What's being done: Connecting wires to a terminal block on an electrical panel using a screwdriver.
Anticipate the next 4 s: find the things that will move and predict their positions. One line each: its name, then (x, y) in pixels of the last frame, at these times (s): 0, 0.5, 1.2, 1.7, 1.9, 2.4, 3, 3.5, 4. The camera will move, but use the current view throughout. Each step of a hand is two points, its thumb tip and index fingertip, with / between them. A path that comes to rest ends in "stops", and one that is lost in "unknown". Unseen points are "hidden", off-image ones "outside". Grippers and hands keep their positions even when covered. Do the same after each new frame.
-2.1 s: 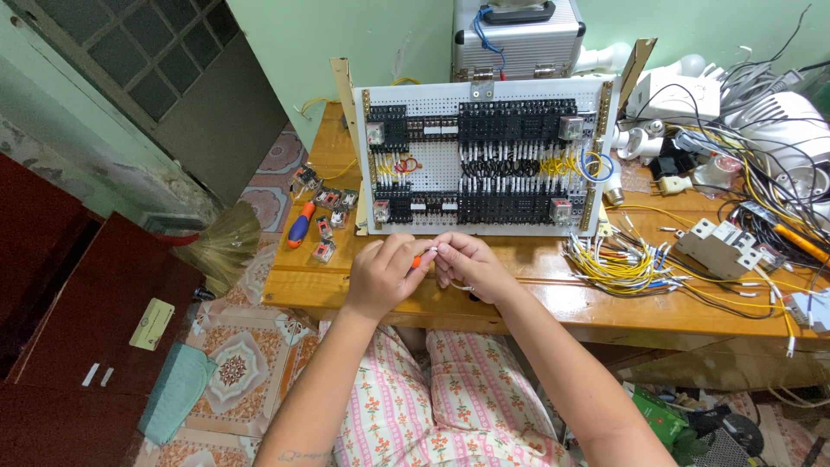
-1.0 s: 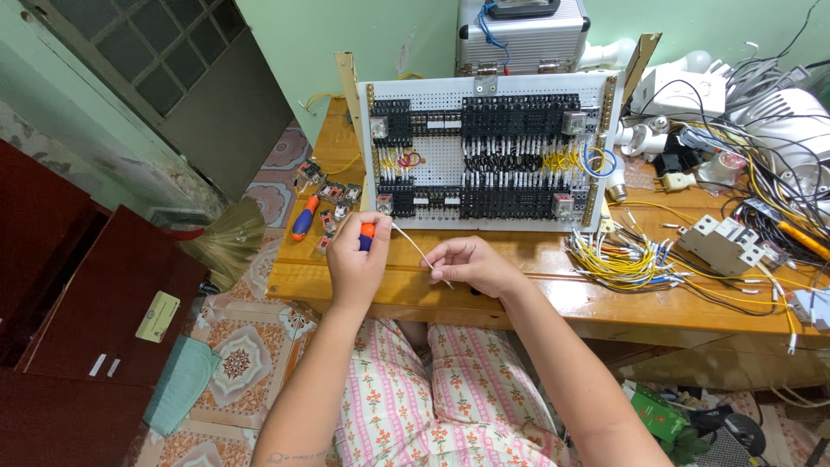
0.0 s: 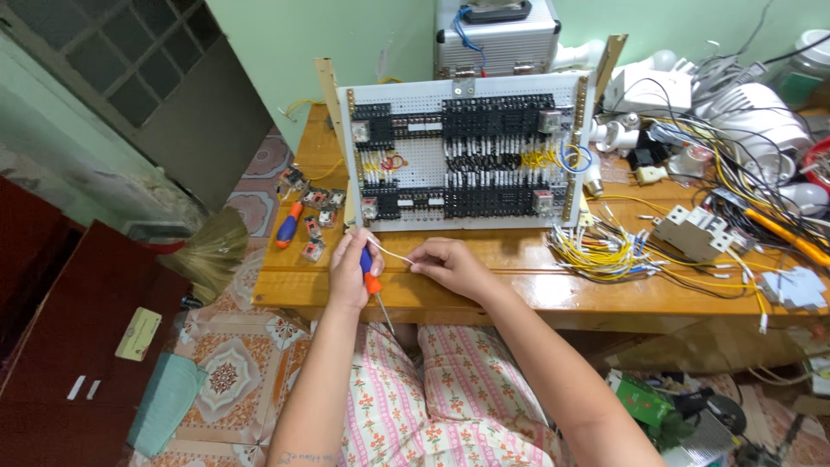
blue and orange screwdriver: (372, 283) (369, 285) (372, 284) (380, 278) (394, 286) (331, 172) (362, 163) (373, 152) (369, 154)
short white wire: (393, 254) (582, 237) hidden hidden hidden hidden hidden hidden hidden
left hand: (360, 230)/(372, 240) (359, 234)/(366, 235) (364, 236)/(369, 235) (376, 255)/(371, 227) (388, 259)/(384, 236) (323, 165)/(296, 180) (372, 162)/(357, 167) (378, 148)/(358, 138) (368, 161)/(330, 98)
right hand: (412, 271)/(409, 264) (596, 242)/(592, 234) (623, 263)/(618, 255) (555, 248)/(551, 242) (453, 221)/(448, 219) (387, 163)/(391, 156) (388, 165)/(394, 165) stops

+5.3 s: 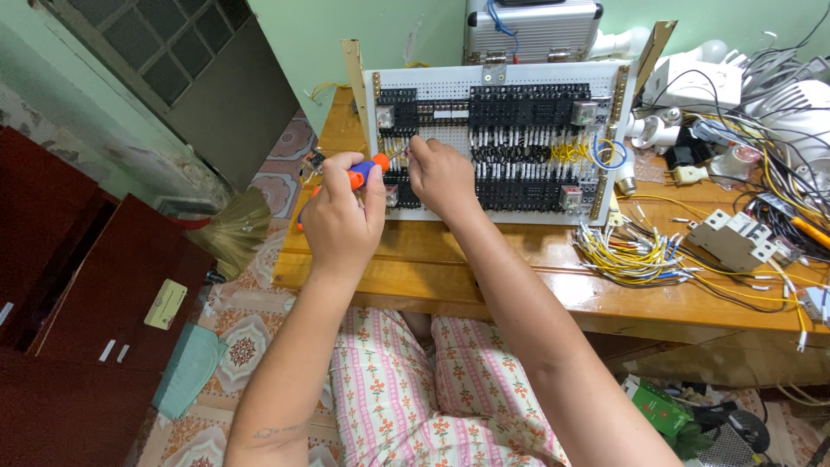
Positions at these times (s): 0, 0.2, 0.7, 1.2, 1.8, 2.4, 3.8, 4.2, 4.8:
blue and orange screwdriver: (377, 165) (372, 177) (379, 187) (379, 187) (376, 187) (397, 186) (401, 185) hidden hidden
left hand: (379, 169)/(358, 157) (373, 179)/(354, 168) (381, 191)/(363, 180) (383, 194)/(368, 183) (378, 196)/(363, 183) (402, 196)/(394, 177) (408, 193)/(393, 186) (395, 188)/(392, 195) (388, 195)/(384, 202)
right hand: (413, 153)/(418, 157) (410, 156)/(418, 160) (407, 150)/(415, 150) (408, 155)/(420, 160) (422, 138)/(427, 135) (418, 142)/(425, 136) (417, 168)/(414, 156) stops

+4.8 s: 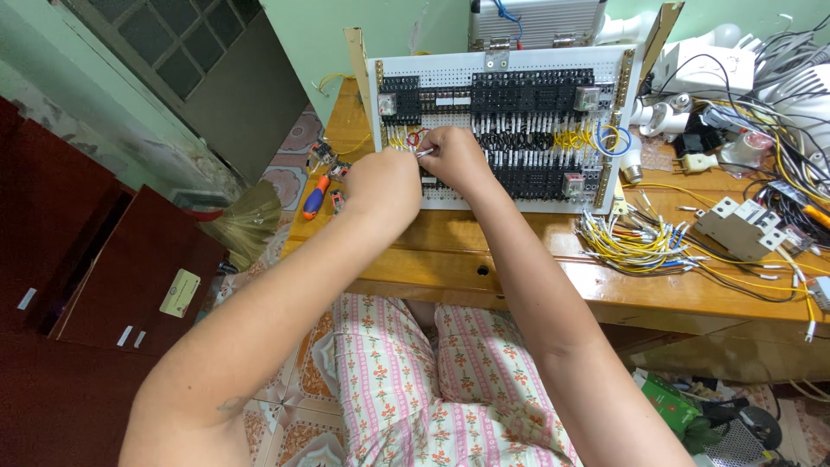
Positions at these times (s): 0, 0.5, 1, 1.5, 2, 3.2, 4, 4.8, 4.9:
short red wire: (424, 149) (429, 148) (426, 148) (427, 149) (427, 146) (432, 146) (431, 144) (447, 220) (454, 224)
left hand: (398, 182)/(394, 189) (398, 161)/(401, 157) (400, 179)/(390, 158) (393, 170)/(395, 168) (400, 188)/(398, 161) (416, 185)/(406, 148) (400, 179)/(397, 185) (442, 226)/(434, 217) (447, 227)/(438, 220)
right hand: (425, 158)/(423, 150) (423, 161)/(423, 150) (425, 159)/(423, 151) (426, 158)/(425, 151) (426, 158)/(426, 149) (428, 158)/(430, 150) (424, 150)/(428, 149) (440, 222)/(442, 219) (451, 234)/(449, 228)

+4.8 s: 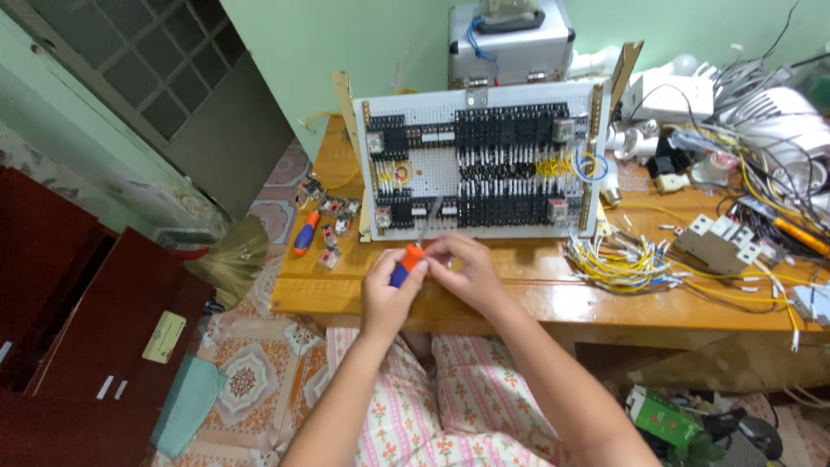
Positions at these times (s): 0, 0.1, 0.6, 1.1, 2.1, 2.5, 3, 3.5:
blue and orange screwdriver: (412, 256) (419, 259) (423, 263) (425, 267) (439, 273) (439, 280) (433, 272) (435, 273)
short red wire: (429, 258) (437, 262) (443, 261) (454, 269) (462, 276) (463, 285) stops
left hand: (425, 265)/(417, 256) (430, 265)/(421, 258) (432, 275)/(427, 263) (434, 279)/(428, 266) (440, 290)/(440, 273) (439, 301)/(439, 281) (435, 291)/(435, 274) (439, 291)/(438, 275)
right hand: (423, 261)/(425, 258) (435, 271)/(432, 266) (464, 279)/(450, 266) (486, 270)/(472, 262) (491, 271)/(483, 267) (489, 276)/(487, 278) (491, 297)/(487, 297) (491, 295)/(489, 295)

